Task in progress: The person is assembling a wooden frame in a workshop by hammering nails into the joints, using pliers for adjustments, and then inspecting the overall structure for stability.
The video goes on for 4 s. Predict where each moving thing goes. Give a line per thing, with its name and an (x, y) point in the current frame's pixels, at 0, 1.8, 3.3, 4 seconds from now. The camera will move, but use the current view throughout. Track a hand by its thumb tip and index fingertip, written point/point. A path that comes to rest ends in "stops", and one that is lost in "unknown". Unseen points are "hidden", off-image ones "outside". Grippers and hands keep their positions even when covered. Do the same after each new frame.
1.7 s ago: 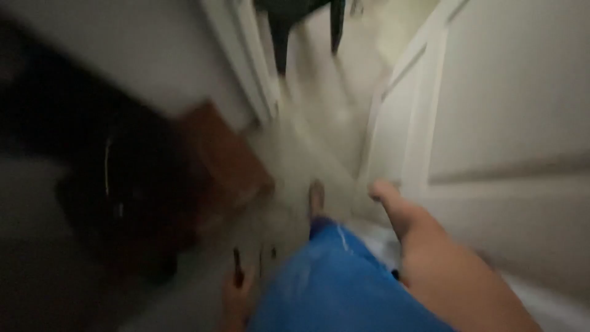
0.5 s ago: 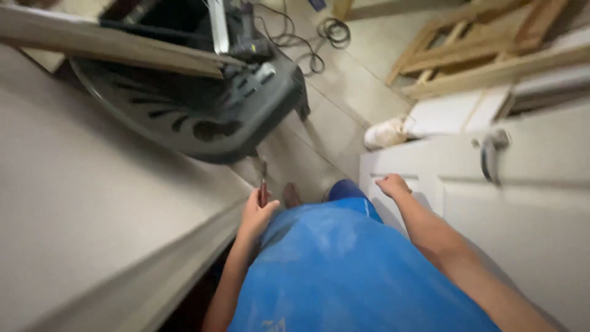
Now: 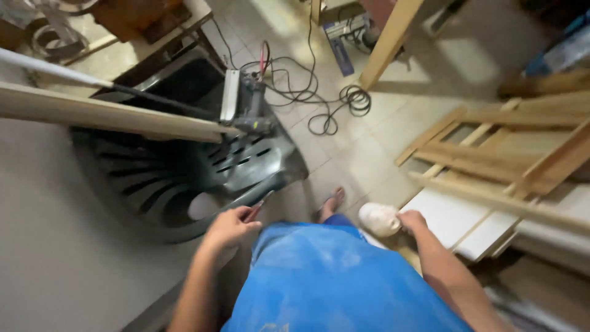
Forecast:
red-handled diagonal cutting pliers: (255, 209) hidden (299, 67) hidden
left hand: (264, 226)/(256, 216) outside (295, 77)/(293, 67) outside
right hand: (394, 214)/(400, 223) (448, 39)/(449, 43) (369, 36)/(371, 40) outside

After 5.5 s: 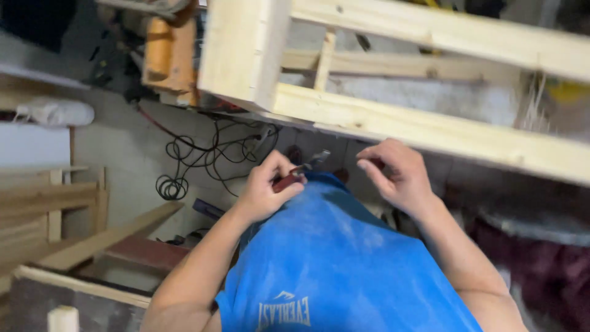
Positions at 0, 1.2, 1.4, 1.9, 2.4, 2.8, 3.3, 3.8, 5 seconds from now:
red-handled diagonal cutting pliers: (297, 173) (211, 114) (221, 100) (238, 104) (244, 92) (247, 84) (239, 86) (234, 81) outside
pine wooden frame: (369, 74) (351, 71) (338, 61) (338, 63) (335, 64) (339, 62) (339, 61) (341, 64) (343, 69)
left hand: (306, 186)/(292, 176) (180, 147)/(190, 128) (198, 133)/(200, 122) (224, 143)/(223, 133) (224, 138)/(228, 134) (217, 109)/(213, 88) (208, 116)/(207, 114) (212, 100)/(205, 105) (178, 2)/(182, 12)
right hand: (358, 162)/(358, 158) outside outside outside outside outside outside outside outside

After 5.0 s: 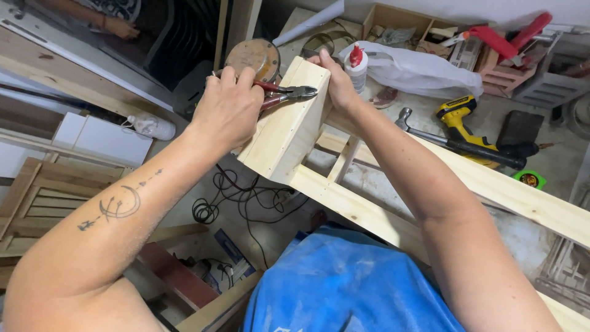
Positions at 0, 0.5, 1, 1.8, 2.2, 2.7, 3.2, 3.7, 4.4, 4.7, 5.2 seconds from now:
red-handled diagonal cutting pliers: (284, 94) (289, 89) (290, 89) (194, 76) (207, 184) (287, 232) (322, 227) hidden hidden hidden hidden
small pliers with curved red handles: hidden hidden hidden hidden hidden hidden (445, 299) (465, 227) (473, 232) stops
steel claw hammer with black grip: (447, 143) (447, 143) (447, 143) (447, 143) (447, 143) (447, 143) (447, 143) (447, 143) (447, 143) (441, 139) (459, 99)
left hand: (244, 98)/(245, 104) (253, 73)/(254, 88) (254, 79)/(255, 84) (206, 88)/(209, 84) (215, 187)/(217, 187) (275, 241)/(279, 235) (333, 238)/(331, 230) (379, 256)/(357, 253) (340, 237)/(331, 234) (291, 254)/(289, 251) (297, 251)/(302, 251)
right hand: (321, 51)/(301, 73) (322, 52)/(306, 68) (321, 56)/(307, 67) (319, 67)/(312, 51) (305, 108)/(315, 85) (271, 223)/(271, 205) (433, 291)/(443, 296) (454, 221)/(455, 219) (503, 190)/(506, 189) (449, 153)/(452, 140) (477, 108)/(481, 106)

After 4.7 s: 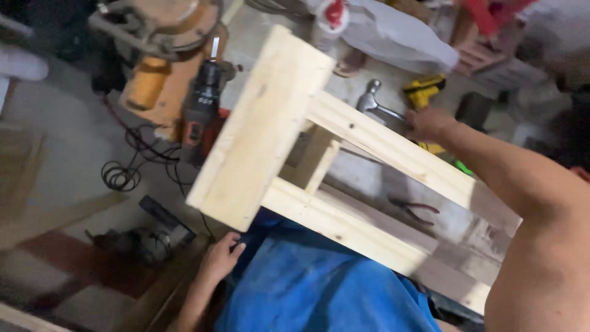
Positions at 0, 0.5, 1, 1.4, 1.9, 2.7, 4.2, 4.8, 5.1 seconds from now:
steel claw hammer with black grip: (404, 119) (441, 87) (524, 313) (220, 243) (205, 146) (217, 138) (172, 246) (181, 248) (177, 244)
pine wooden frame: (332, 171) (332, 171) (332, 171) (332, 171) (325, 169) (327, 174) (330, 195) stops
left hand: (244, 245)/(241, 240) (255, 250)/(259, 246) (423, 329)/(407, 259) (225, 305)/(208, 288) (195, 214)/(170, 205) (201, 210)/(176, 194) (158, 307)/outside (170, 305)/(133, 318) (168, 303)/(138, 317)
right hand: (409, 134)/(412, 119) (456, 100)/(457, 96) (486, 318)/(503, 308) (310, 157)/(332, 89) (296, 123)/(312, 76) (291, 126)/(304, 73) (305, 94)/(287, 60) (300, 87)/(288, 66) (300, 90)/(287, 66)

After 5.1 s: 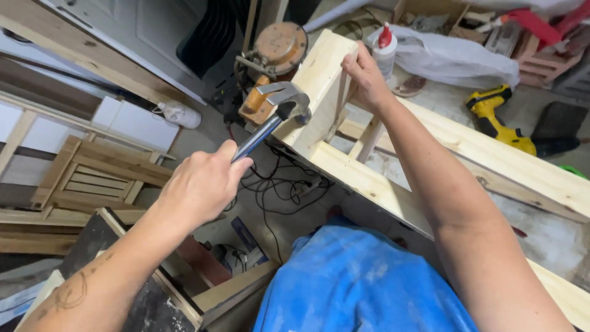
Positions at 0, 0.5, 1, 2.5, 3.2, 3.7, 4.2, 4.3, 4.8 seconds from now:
steel claw hammer with black grip: (258, 136) (246, 156) (246, 137) (247, 138) (255, 114) (244, 105) (253, 105) (266, 130) (258, 124)
left hand: (248, 161)/(231, 170) (236, 184)/(215, 189) (235, 164)/(216, 174) (235, 161)/(217, 175) (246, 143)/(225, 159) (244, 137)/(231, 159) (248, 140)/(237, 157) (259, 148)/(241, 162) (257, 146)/(237, 160)
right hand: (344, 59)/(340, 55) (347, 56)/(343, 52) (346, 56)/(341, 53) (338, 33)/(349, 30) (344, 32)/(347, 44) (343, 30)/(346, 42) stops

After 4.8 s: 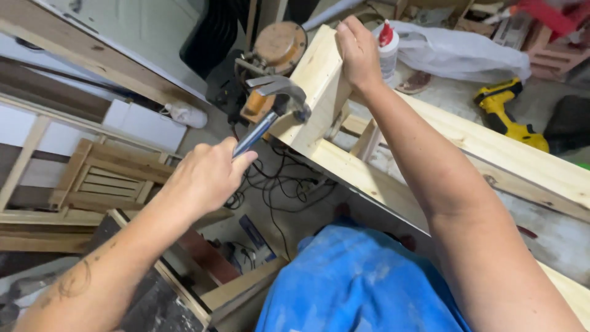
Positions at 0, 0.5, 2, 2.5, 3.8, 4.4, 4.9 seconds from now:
steel claw hammer with black grip: (255, 134) (208, 130) (247, 146) (242, 142) (242, 142) (291, 62) (296, 50)
left hand: (254, 156)/(236, 170) (209, 155)/(185, 186) (241, 171)/(218, 188) (238, 168)/(219, 185) (233, 164)/(212, 182) (279, 83)/(253, 105) (289, 72)/(271, 91)
right hand: (344, 31)/(345, 46) (310, 156)/(299, 132) (343, 35)/(359, 49) (346, 35)/(362, 46) (340, 65)/(358, 55) (367, 35)/(343, 50) (366, 37)/(341, 49)

